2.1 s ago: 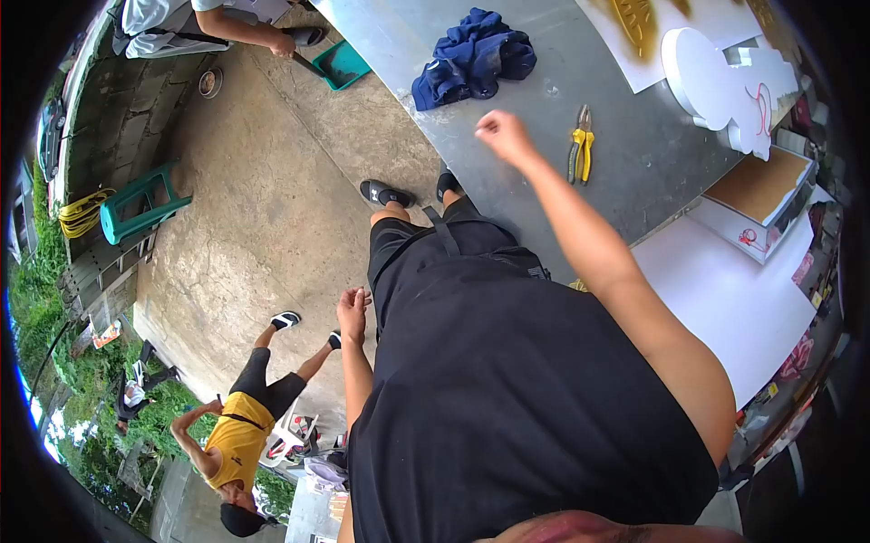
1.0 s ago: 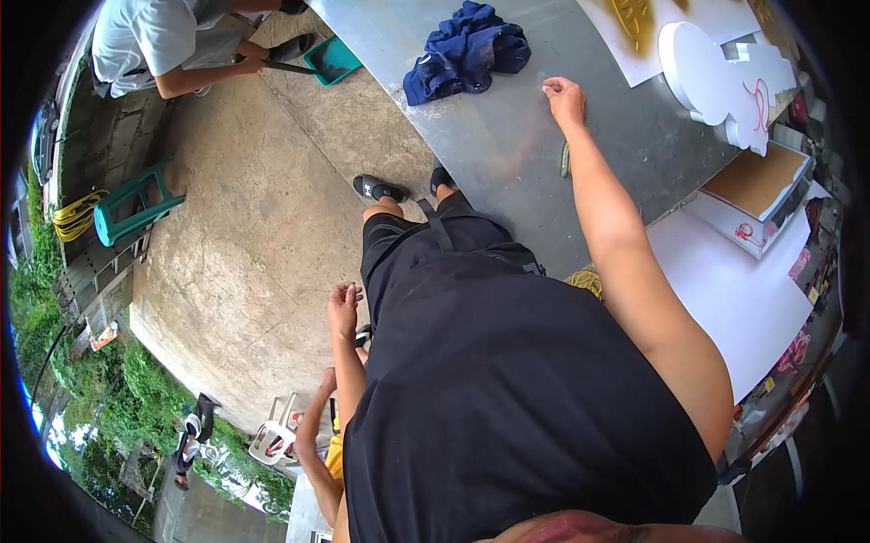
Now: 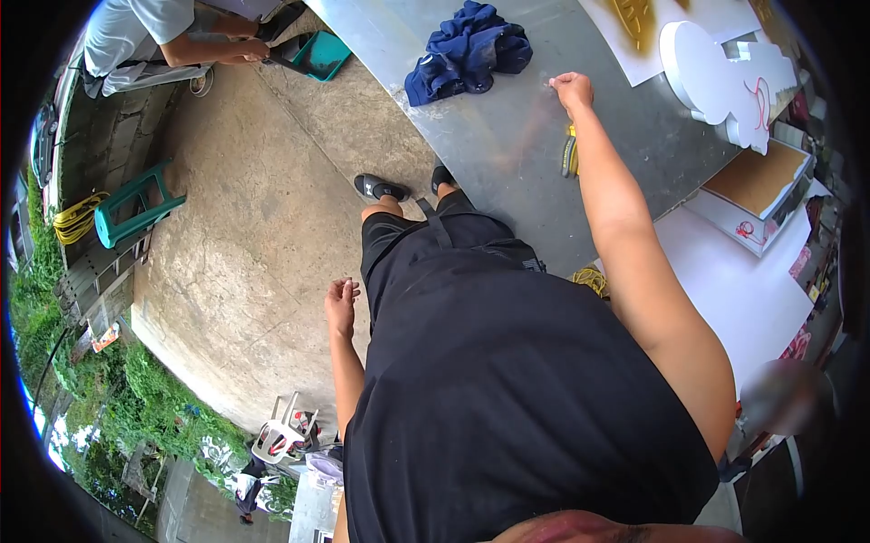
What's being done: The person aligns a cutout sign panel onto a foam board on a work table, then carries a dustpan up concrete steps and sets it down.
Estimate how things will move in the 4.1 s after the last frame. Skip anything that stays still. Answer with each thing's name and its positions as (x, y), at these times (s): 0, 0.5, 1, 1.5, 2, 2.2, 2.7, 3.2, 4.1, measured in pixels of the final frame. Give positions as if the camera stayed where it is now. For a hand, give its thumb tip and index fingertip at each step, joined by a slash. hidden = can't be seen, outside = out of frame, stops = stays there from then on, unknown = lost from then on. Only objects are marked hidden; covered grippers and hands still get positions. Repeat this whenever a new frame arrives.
left hand: (349, 282)/(351, 281) (355, 285)/(357, 284) (353, 261)/(354, 263) (336, 235)/(337, 235) (299, 224)/(301, 221) (296, 230)/(300, 228) (362, 244)/(362, 237) (475, 313)/(473, 306) (624, 292)/(627, 282)
right hand: (551, 81)/(558, 83) (575, 132)/(601, 127) (522, 136)/(531, 120) (507, 200)/(513, 188) (465, 260)/(470, 256) (467, 295)/(471, 292) (483, 337)/(485, 331) (505, 382)/(502, 381) (610, 366)/(608, 363)

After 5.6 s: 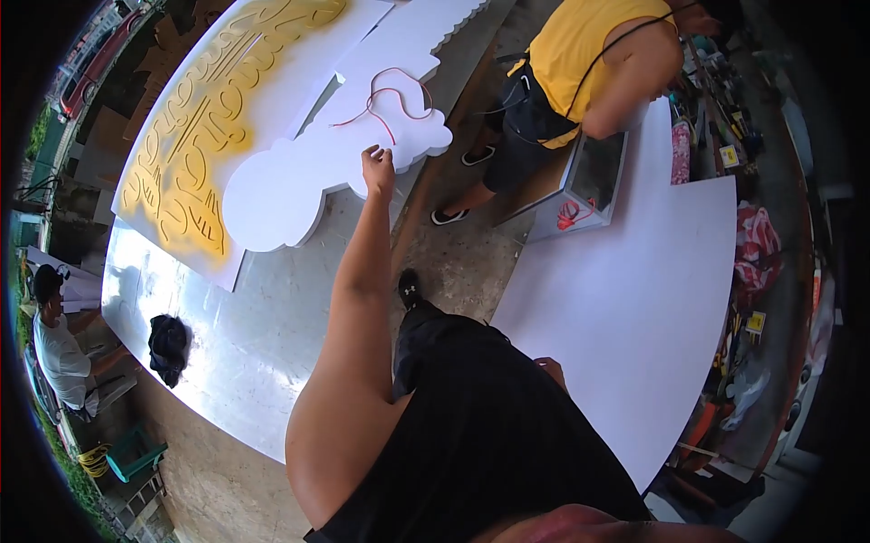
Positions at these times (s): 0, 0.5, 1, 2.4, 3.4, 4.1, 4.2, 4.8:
white cutout sign panel with brown backing: (360, 122) (360, 122) (360, 122) (366, 103) (380, 38) (366, 11) (372, 5) (396, 44)
red wire: (387, 100) (387, 96) (346, 54) (346, 54) (346, 54) (346, 54) (346, 54) hidden
left hand: (389, 150)/(378, 147) (366, 107)/(359, 104) (391, 177)/(356, 156) (402, 189)/(380, 157) (360, 115)/(349, 78) (308, 51)/(292, 28) (310, 48)/(292, 24) (308, 109)/(284, 89)
right hand: (539, 364)/(538, 362) (552, 322)/(550, 322) (550, 199)/(547, 199) (439, 131)/(439, 145) (446, 26)/(437, 52) outside outside (432, 29)/(404, 25)

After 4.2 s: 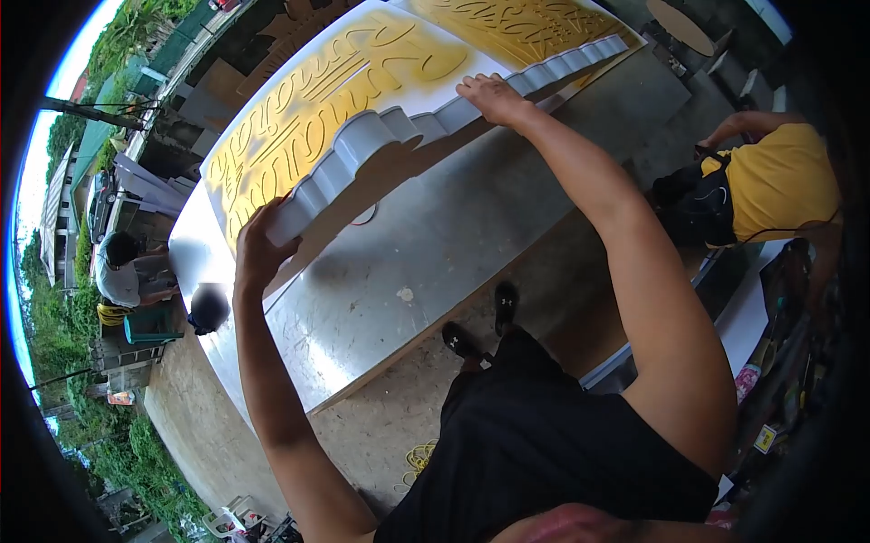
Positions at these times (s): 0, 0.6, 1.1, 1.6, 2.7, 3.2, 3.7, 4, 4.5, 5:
white cutout sign panel with brown backing: (415, 147) (401, 246) (377, 238) (359, 247) (345, 250) (410, 232) (412, 229) (414, 223) stops
red wire: (366, 219) hidden hidden (260, 235) (319, 262) (359, 245) stops
left hand: (297, 241)/(284, 198) (279, 321)/(271, 280) (265, 241)/(272, 242) (233, 236)/(223, 229) (333, 275)/(324, 257) (323, 329)/(291, 324) (306, 365)/(301, 369) (309, 369)/(305, 372) (371, 396)/(358, 395) (420, 369)/(414, 366)
right hand: (487, 99)/(468, 93) (494, 192)/(464, 171) (458, 181)/(437, 160) (443, 185)/(431, 173) (435, 176)/(442, 168) (521, 350)/(527, 343) (508, 343)/(516, 334) (511, 304)/(523, 289) (553, 174)/(569, 154) (617, 187)/(634, 186)

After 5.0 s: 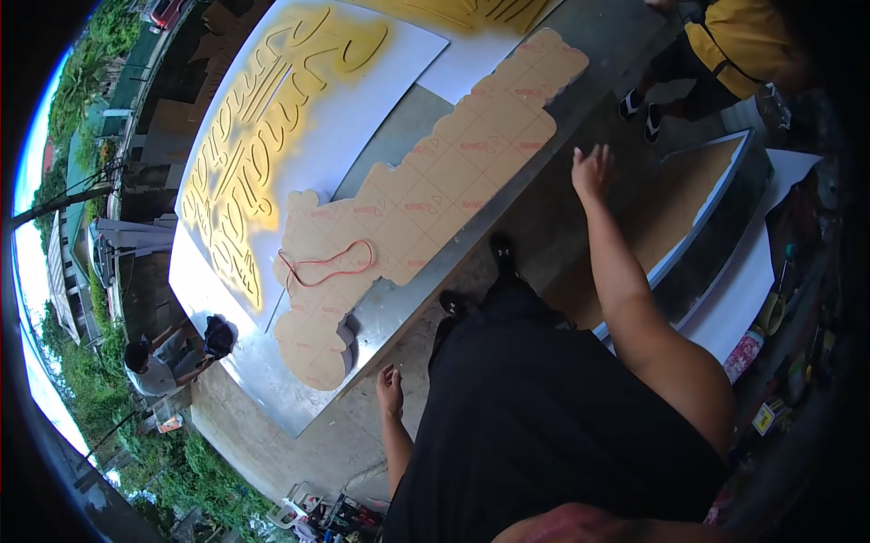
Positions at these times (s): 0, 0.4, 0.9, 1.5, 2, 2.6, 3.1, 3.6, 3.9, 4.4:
left hand: (397, 371)/(393, 366) (405, 354)/(401, 349) (424, 396)/(421, 390) (433, 444)/(432, 439) (448, 456)/(448, 451) (436, 464)/(437, 459) (424, 497)/(426, 493) (397, 494)/(399, 490) (372, 495)/(374, 492) (361, 497)/(363, 493)
right hand: (579, 151)/(601, 145) (554, 260)/(555, 258) (521, 234)/(520, 234) (450, 346)/(451, 338) (417, 350)/(420, 345) (382, 417)/(383, 410) (353, 454)/(354, 449) (330, 443)/(331, 439) (303, 450)/(306, 447) (307, 456)/(309, 452)

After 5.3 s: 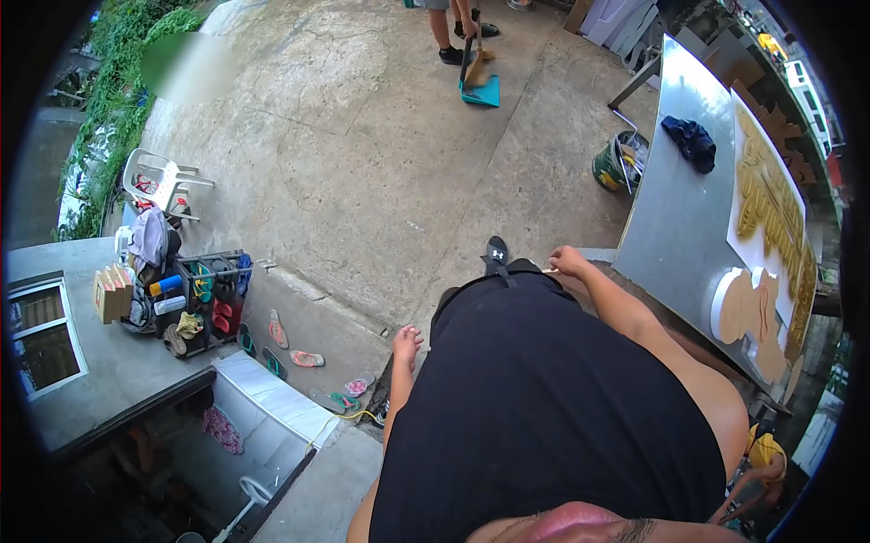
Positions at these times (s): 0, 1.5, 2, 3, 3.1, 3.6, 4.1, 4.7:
left hand: (413, 328)/(413, 325) (362, 242)/(366, 239) (378, 203)/(383, 200) (389, 209)/(394, 207) (391, 209)/(395, 209) (387, 213)/(392, 213) (385, 221)/(390, 220) (374, 232)/(378, 230)
right hand: (552, 259)/(552, 259) (512, 278)/(513, 277) (519, 294)/(519, 296) (524, 300)/(522, 305) (525, 300)/(523, 303) (523, 297)/(521, 302) (523, 297)/(522, 301) (517, 287)/(517, 288)

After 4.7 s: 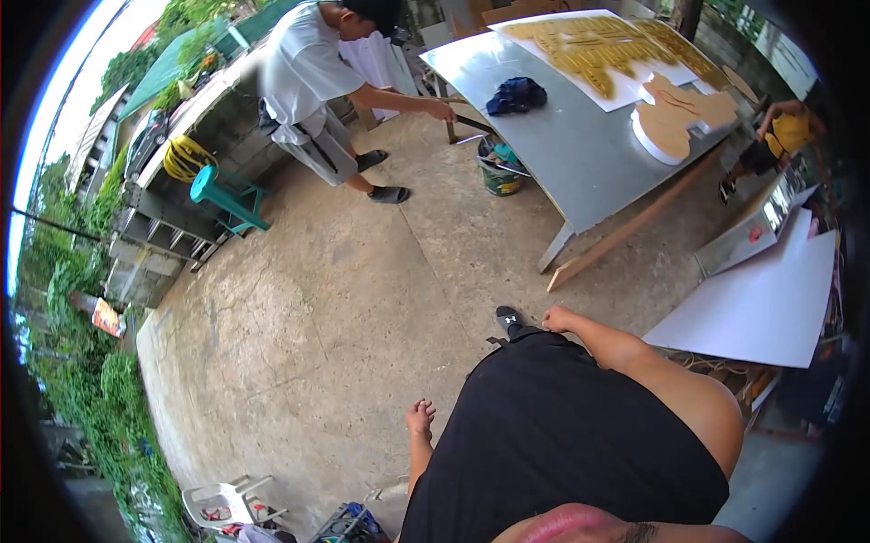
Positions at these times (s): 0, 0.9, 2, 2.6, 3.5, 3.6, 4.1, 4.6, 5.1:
teal dustpan with long black handle: (506, 153) (506, 153) (506, 153) (506, 153) (506, 153) (506, 153) (361, 234) (387, 248) (482, 279)
left hand: (423, 403)/(423, 399) (437, 404)/(439, 401) (433, 406)/(434, 402) (430, 406)/(431, 402) (323, 227)/(318, 227) (311, 216)/(305, 216) (275, 186)/(271, 190) (297, 218)/(301, 222) (498, 249)/(490, 255)
right hand: (544, 325)/(545, 325) (551, 319)/(552, 319) (537, 320)/(537, 316) (535, 320)/(536, 317) (569, 289)/(568, 290) (577, 295)/(576, 296) (530, 360)/(530, 361) (514, 375)/(513, 377) (565, 405)/(564, 403)

